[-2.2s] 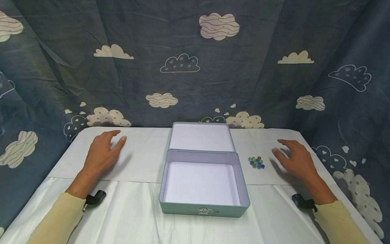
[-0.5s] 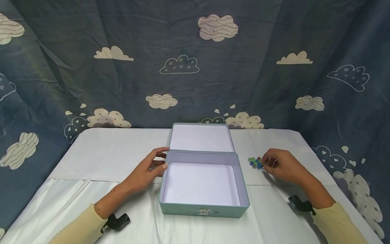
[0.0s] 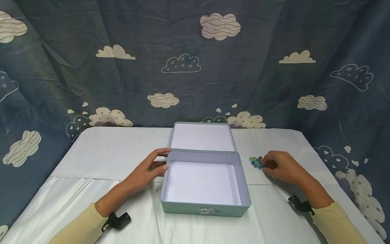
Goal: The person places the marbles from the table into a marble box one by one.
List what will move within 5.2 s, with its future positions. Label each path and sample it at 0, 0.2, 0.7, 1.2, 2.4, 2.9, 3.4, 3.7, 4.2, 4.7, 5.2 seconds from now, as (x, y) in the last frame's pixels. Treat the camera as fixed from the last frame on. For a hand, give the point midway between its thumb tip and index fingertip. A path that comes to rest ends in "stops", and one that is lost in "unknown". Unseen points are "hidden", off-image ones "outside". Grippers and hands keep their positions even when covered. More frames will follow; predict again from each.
dark blue marble: (264, 167) (264, 167) (263, 164) (258, 162) (242, 170) (237, 173) (232, 182) stops
right hand: (267, 167) (267, 169) (266, 164) (262, 164) (245, 171) (240, 175) (243, 171) (249, 165) (261, 158) (269, 158) (268, 161)

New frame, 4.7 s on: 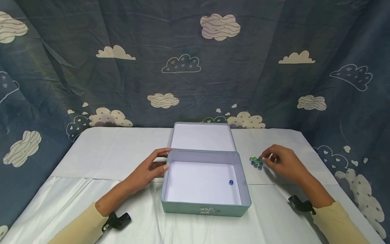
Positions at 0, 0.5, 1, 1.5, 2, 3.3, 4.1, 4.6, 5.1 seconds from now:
yellow-green marble: (262, 162) (262, 162) (263, 162) (263, 162) (265, 160) (250, 163) (240, 171) (204, 169) (204, 169)
right hand: (269, 158) (268, 161) (268, 162) (268, 162) (269, 160) (255, 163) (244, 172) (244, 173) (254, 163)

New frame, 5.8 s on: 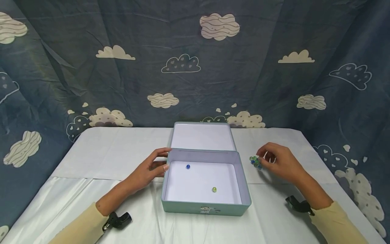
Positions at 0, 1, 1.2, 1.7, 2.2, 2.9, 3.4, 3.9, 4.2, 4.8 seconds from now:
light blue marble: (260, 167) (259, 166) (259, 167) (260, 167) (259, 165) (257, 164) (252, 162) (241, 166) (240, 169) (236, 173)
right hand: (263, 157) (263, 166) (263, 167) (264, 168) (264, 166) (262, 163) (257, 162) (247, 167) (244, 170) (240, 175)

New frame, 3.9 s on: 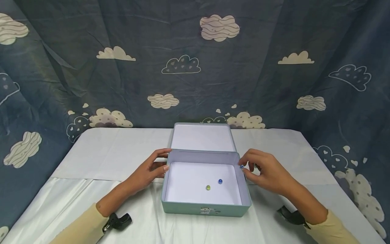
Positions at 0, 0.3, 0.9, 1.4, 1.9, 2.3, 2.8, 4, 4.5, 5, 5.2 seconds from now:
light blue marble: (241, 167) (240, 170) (236, 173) (236, 176) (217, 171) stops
right hand: (247, 168) (244, 171) (240, 175) (240, 177) (241, 176) (251, 164) (259, 158) (260, 165) (258, 167) stops

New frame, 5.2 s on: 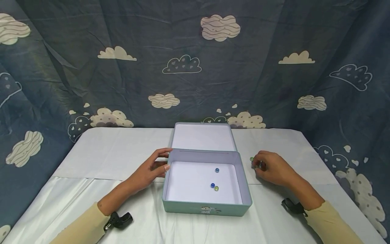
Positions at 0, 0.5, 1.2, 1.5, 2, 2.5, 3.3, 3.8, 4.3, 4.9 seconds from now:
brownish glass marble: (255, 167) (254, 166) (252, 163) (248, 165) (238, 169) (227, 177) (222, 181) (226, 173) (231, 166) (231, 166)
right hand: (259, 168) (258, 167) (256, 164) (253, 165) (243, 171) (234, 179) (228, 182) (236, 173) (256, 155) (266, 156)

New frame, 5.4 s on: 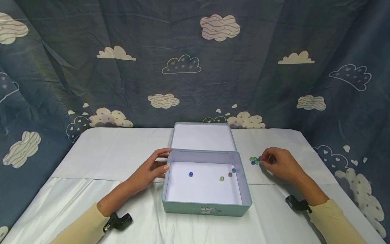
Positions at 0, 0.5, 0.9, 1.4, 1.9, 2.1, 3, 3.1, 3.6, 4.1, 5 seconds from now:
blue glass marble: (261, 162) (261, 162) (261, 163) (261, 161) (256, 160) (252, 160) (238, 180) (239, 181) (235, 194) stops
right hand: (266, 161) (265, 163) (265, 164) (265, 161) (260, 159) (257, 160) (243, 181) (243, 182) (243, 183) (257, 160) (265, 155)

